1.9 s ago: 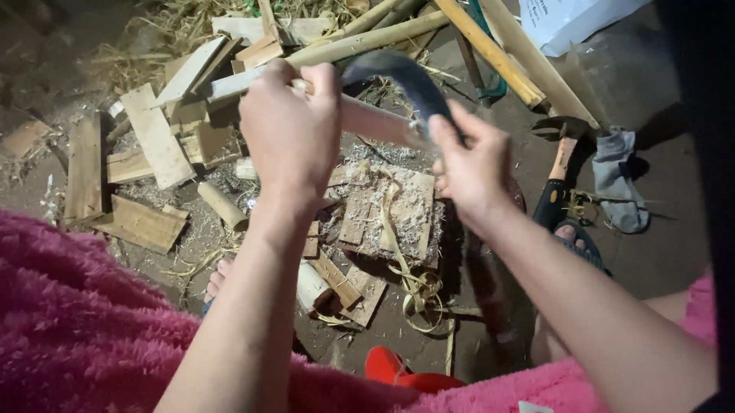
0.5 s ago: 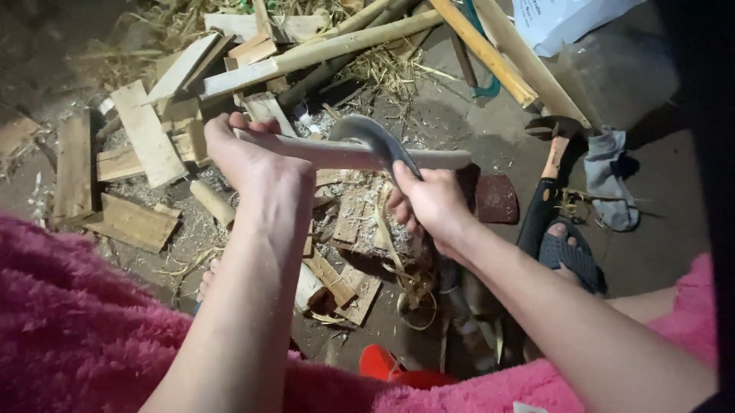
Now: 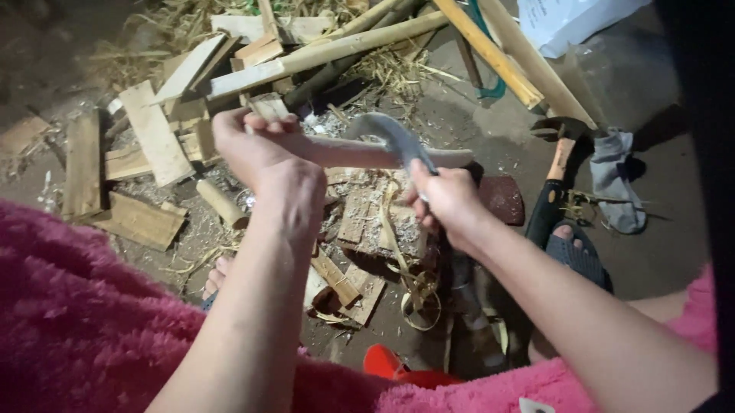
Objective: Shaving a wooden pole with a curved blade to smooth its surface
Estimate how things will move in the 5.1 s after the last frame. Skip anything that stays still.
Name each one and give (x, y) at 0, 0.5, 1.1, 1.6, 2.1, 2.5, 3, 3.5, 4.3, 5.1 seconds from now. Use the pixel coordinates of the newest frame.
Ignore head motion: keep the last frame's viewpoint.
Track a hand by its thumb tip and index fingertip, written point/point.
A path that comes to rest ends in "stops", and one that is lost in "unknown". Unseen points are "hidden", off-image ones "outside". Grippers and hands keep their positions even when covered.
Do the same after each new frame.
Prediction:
pale peeled wooden pole: (350, 153) (352, 153) (349, 147) (354, 149) (348, 136) (346, 145) (352, 142) (346, 144) (326, 140) (324, 98)
curved sickle blade with long handle: (425, 168) (418, 166) (396, 166) (391, 165) (381, 171) (365, 186) (363, 184) (365, 182) (439, 185) (502, 134)
left hand: (241, 102)/(239, 120) (232, 122)/(247, 123) (237, 111)/(253, 124) (254, 110)/(256, 120) (227, 96)/(235, 103) (205, 107)/(222, 106) (209, 115)/(234, 104) (203, 132)/(224, 103) (272, 83)/(248, 129) (178, 171)/(236, 190)
right hand: (415, 159)/(408, 196) (412, 153)/(399, 192) (382, 161)/(376, 199) (373, 159)/(364, 206) (379, 176)/(384, 167) (364, 193)/(361, 202) (368, 190)/(361, 200) (360, 185)/(363, 211) (415, 163)/(410, 190) (492, 135)/(482, 158)

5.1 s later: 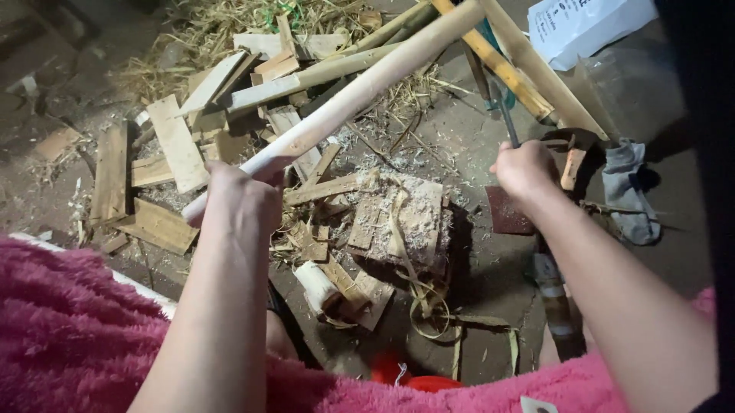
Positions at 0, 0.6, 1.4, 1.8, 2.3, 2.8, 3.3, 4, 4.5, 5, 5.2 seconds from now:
pale peeled wooden pole: (336, 111) (349, 139) (286, 178) (239, 165) (297, 104) (319, 96) (340, 96) (335, 92) (331, 91) (294, 91) (280, 97)
curved sickle blade with long handle: (514, 147) (535, 130) (486, 163) (423, 188) (406, 197) (421, 195) (429, 208) (440, 242) (447, 228) (429, 205) (432, 210)
left hand: (197, 179)/(251, 199) (210, 189)/(237, 196) (176, 168)/(188, 191) (301, 149)/(266, 169) (356, 123)/(297, 109) (379, 123)/(319, 97) (389, 119)/(325, 81) (387, 127)/(340, 88) (387, 118)/(344, 101) (369, 117)/(309, 101) (367, 121)/(291, 100)
right hand: (505, 147)/(494, 171) (516, 119)/(497, 134) (448, 156)/(463, 169) (400, 192)/(402, 211) (412, 203)/(402, 204) (426, 221)/(432, 208) (436, 223)/(432, 243) (449, 255)/(445, 276) (432, 224)/(427, 235) (426, 216)/(423, 220) (428, 223)/(429, 218)

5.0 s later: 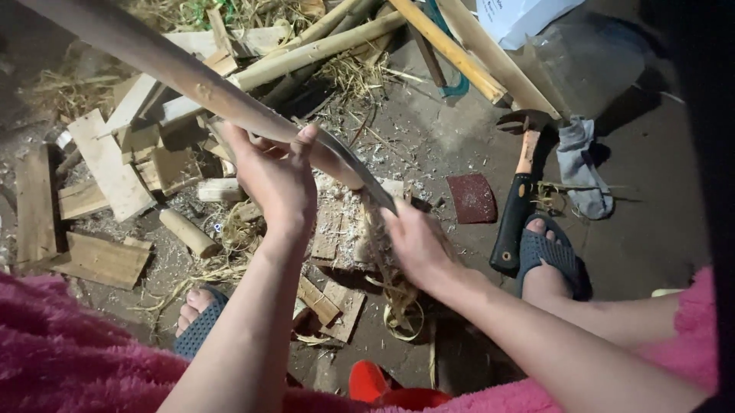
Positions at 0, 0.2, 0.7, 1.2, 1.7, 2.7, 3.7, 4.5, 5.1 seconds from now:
pale peeled wooden pole: (224, 99) (211, 106) (206, 113) (195, 122) (211, 101) (188, 115) (175, 129) (183, 121) (224, 98)
curved sickle blade with long handle: (387, 204) (392, 208) (408, 212) (402, 216) (385, 209) (379, 212) (362, 211) (373, 212) (365, 202)
left hand: (311, 119)/(243, 108) (311, 124)/(225, 108) (308, 126)/(217, 122) (296, 136)/(223, 137) (301, 130)/(252, 117) (291, 132)/(236, 129) (279, 133)/(236, 154) (255, 118)/(239, 138) (271, 111)/(232, 106)
right hand: (386, 216)/(384, 220) (388, 222)/(390, 217) (401, 227)/(399, 228) (400, 233)/(399, 235) (381, 222)/(382, 232) (384, 227)/(381, 223) (364, 228)/(366, 217) (382, 217)/(376, 236) (366, 212)/(360, 223)

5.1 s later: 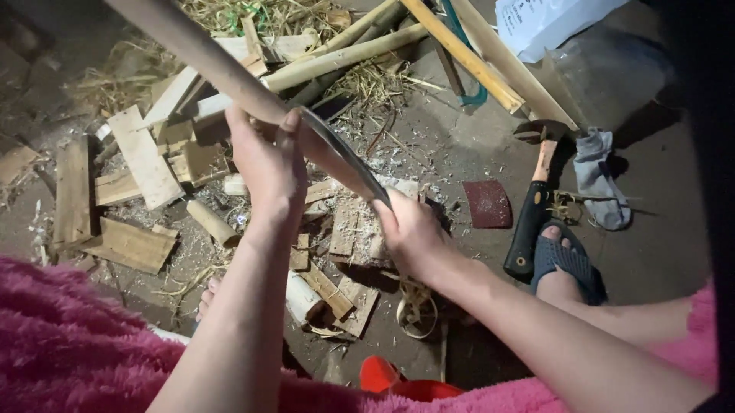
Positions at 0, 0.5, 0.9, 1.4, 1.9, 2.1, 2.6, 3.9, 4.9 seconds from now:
curved sickle blade with long handle: (380, 197) (383, 198) (401, 210) (398, 208) (400, 210) (388, 203) (382, 201) (377, 188) (384, 202)
right hand: (381, 207)/(374, 219) (379, 207)/(380, 217) (398, 218)/(396, 225) (400, 221)/(398, 229) (393, 223)/(389, 224) (391, 213)/(385, 221) (381, 212)/(384, 201) (376, 206)/(372, 222) (375, 210)/(375, 233)

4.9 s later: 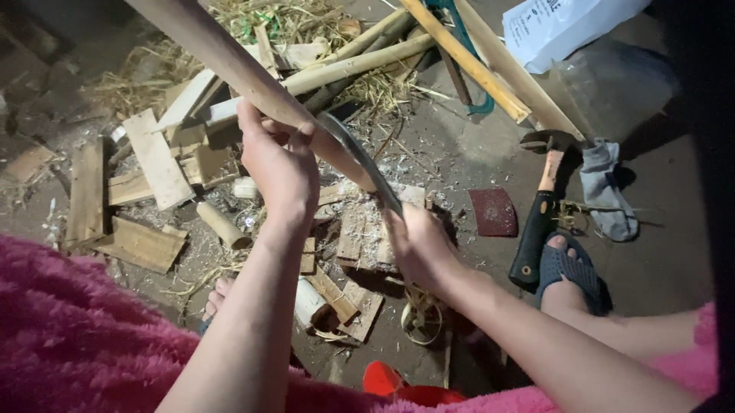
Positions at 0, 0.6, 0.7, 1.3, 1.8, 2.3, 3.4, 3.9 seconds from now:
pale peeled wooden pole: (258, 88) (284, 87) (273, 81) (266, 91) (263, 93) (245, 96) (264, 78) (252, 89)
curved sickle blade with long handle: (393, 204) (390, 197) (404, 212) (422, 224) (425, 224) (395, 207) (388, 191) (392, 201)
left hand: (311, 121)/(273, 93) (318, 116)/(285, 94) (316, 119)/(283, 99) (309, 121)/(272, 96) (303, 120)/(266, 98) (298, 123)/(259, 98) (312, 114)/(280, 94) (303, 117)/(267, 101)
right hand: (383, 212)/(383, 234) (383, 204)/(383, 230) (397, 214)/(395, 234) (411, 230)/(410, 243) (421, 237)/(420, 246) (387, 216)/(388, 238) (385, 195)/(376, 224) (395, 214)/(389, 229)

